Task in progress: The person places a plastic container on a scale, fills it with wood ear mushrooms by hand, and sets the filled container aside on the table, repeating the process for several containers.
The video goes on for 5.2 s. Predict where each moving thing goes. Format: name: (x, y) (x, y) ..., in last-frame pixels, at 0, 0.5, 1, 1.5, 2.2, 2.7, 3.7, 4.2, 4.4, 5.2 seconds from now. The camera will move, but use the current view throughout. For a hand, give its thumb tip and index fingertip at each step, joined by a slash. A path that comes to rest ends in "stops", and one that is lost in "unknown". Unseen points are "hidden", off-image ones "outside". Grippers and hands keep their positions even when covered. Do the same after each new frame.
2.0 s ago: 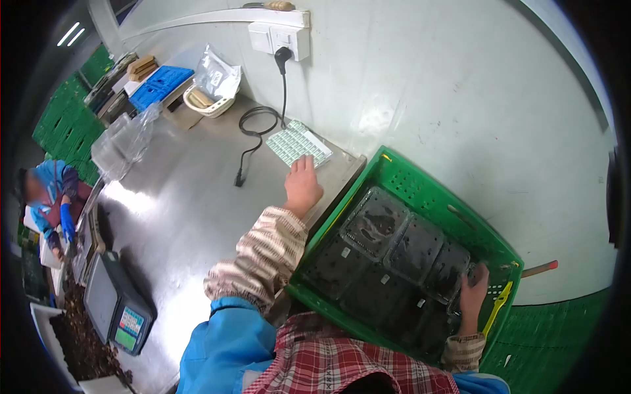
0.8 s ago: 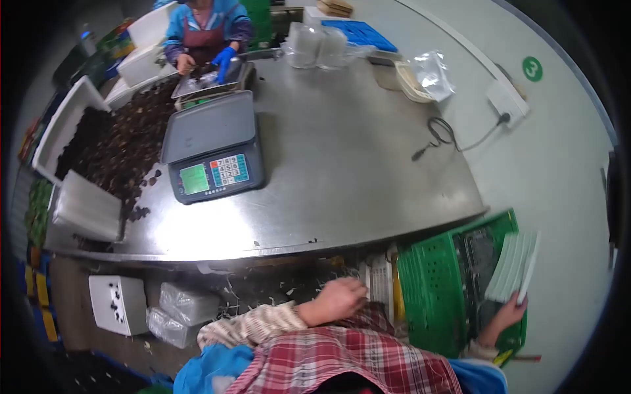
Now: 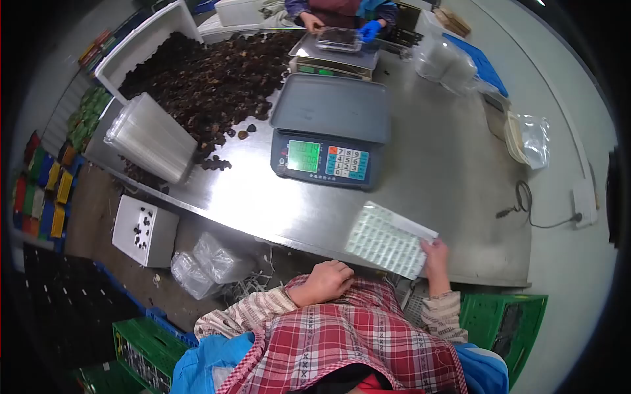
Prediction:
sheets of green label stickers: (390, 239) (330, 215) (330, 215) (330, 215) (330, 215) (330, 215) (330, 215) (330, 215) (330, 215) (287, 212)
gray digital scale: (329, 128) (329, 128) (329, 128) (329, 128) (329, 128) (329, 128) (319, 116) (308, 115) stops
clear plastic clamshell container: hidden hidden (118, 108) (156, 53) (309, 94) stops
left hand: (351, 282)/(350, 274) (157, 151)/(147, 140) (128, 126)/(129, 129) (136, 83)/(138, 79) (254, 171)/(247, 167) (250, 129)/(248, 135) (300, 131)/(297, 120) (270, 117)/(267, 122) (252, 144)/(247, 143) (253, 188)/(247, 177)
right hand: (420, 241)/(423, 234) (381, 174)/(395, 168) (375, 121)/(397, 124) (399, 161)/(409, 159) (395, 195)/(397, 196) (392, 130)/(395, 138) (385, 127)/(395, 139) (363, 125)/(377, 137) (382, 154)/(396, 160) (320, 217)/(324, 218)

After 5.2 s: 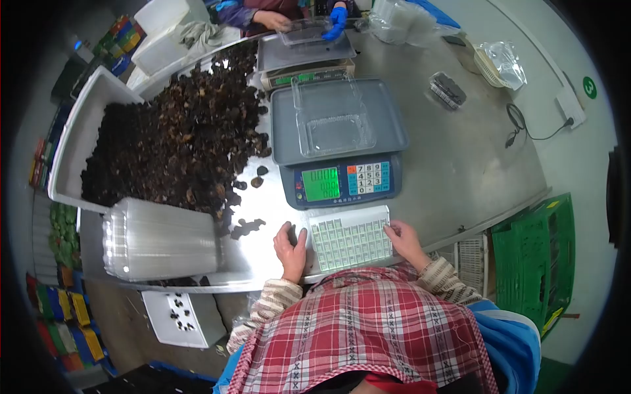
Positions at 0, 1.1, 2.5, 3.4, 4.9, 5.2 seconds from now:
clear plastic clamshell container: (333, 125) (183, 138) (211, 124) (217, 124) (255, 101) (290, 91)
left hand: (303, 233)/(289, 225) (222, 190)/(220, 191) (238, 187)/(233, 187) (240, 187)/(235, 185) (264, 155)/(260, 154) (286, 144)/(281, 144)

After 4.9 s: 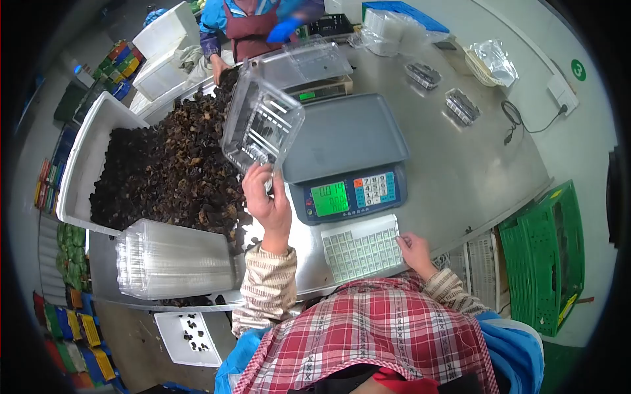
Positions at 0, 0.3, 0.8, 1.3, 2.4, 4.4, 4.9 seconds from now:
clear plastic clamshell container: (262, 123) (294, 112) (319, 139) stops
left hand: (275, 174)/(271, 173) (295, 162)/(291, 162) (306, 194)/(295, 182) (284, 249)/(275, 243) (284, 249)/(273, 241) stops
right hand: (397, 240)/(401, 238) (397, 239)/(400, 239) (398, 240)/(401, 239) (397, 241)/(401, 239) (397, 240)/(401, 239) (380, 215)/(383, 202) (381, 220)/(385, 203)

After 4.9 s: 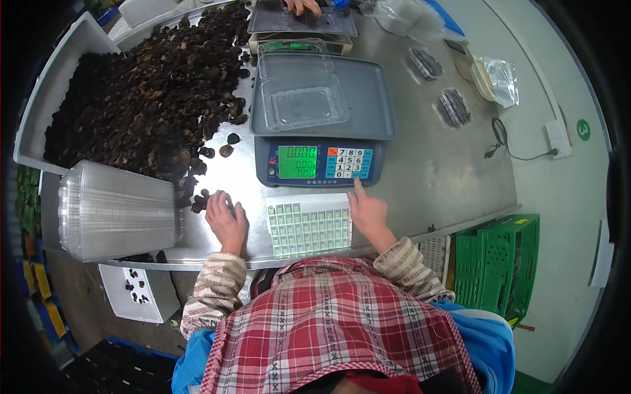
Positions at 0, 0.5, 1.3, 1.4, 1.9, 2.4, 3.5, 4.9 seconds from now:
right hand: (348, 197)/(356, 180) (348, 197)/(357, 179) (344, 195)/(358, 175) (344, 194)/(356, 175) (261, 215)/(264, 186) (200, 67)/(240, 47) (189, 140)/(194, 116) (189, 132)/(192, 133)

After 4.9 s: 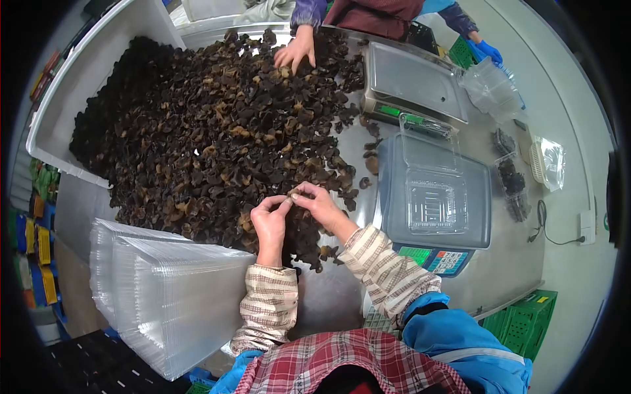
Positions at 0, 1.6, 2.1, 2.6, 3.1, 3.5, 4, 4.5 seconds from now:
handful of wood ear mushrooms: hidden hidden hidden hidden (274, 202) (267, 194) (456, 182) (433, 215)
left hand: (288, 200)/(287, 197) (367, 125)/(367, 118) (368, 121)/(366, 119) (351, 119)/(348, 123) (278, 368)/(271, 363) (289, 353)/(285, 350) (340, 326)/(337, 323) (360, 313)/(356, 309)
right hand: (293, 199)/(292, 199) (308, 200)/(297, 181) (295, 198)/(298, 173) (287, 202)/(289, 188) (263, 237)/(255, 195) (262, 207)/(259, 196) (452, 181)/(452, 160) (437, 230)/(432, 197)

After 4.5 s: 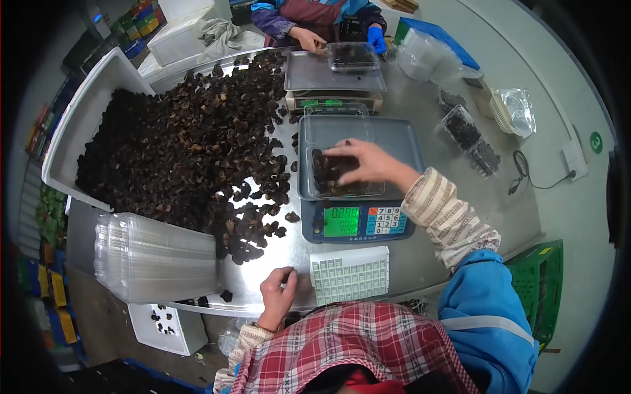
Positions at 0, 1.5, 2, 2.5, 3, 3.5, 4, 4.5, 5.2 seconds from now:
clear plastic clamshell container: (343, 161) (343, 161) (343, 161) (343, 161) (343, 161) (342, 171) (358, 160) (460, 165) (460, 165)
handful of wood ear mushrooms: (337, 170) (345, 172) (345, 172) (345, 172) (345, 172) (343, 171) (358, 158) (461, 165) (461, 165)
left hand: (295, 273)/(292, 269) (299, 257)/(314, 260) (278, 265)/(275, 261) (249, 248)/(247, 245) (307, 212)/(295, 198) (303, 182)/(307, 188) (324, 176)/(324, 173) (142, 275)/(124, 265) (138, 279)/(135, 278)
right hand: (344, 182)/(327, 154) (322, 284)/(310, 280) (376, 148)/(374, 141) (341, 254)/(340, 242) (373, 176)/(377, 172) (385, 181)/(378, 169) (392, 183)/(389, 166) (260, 279)/(245, 245) (216, 197)/(205, 184)

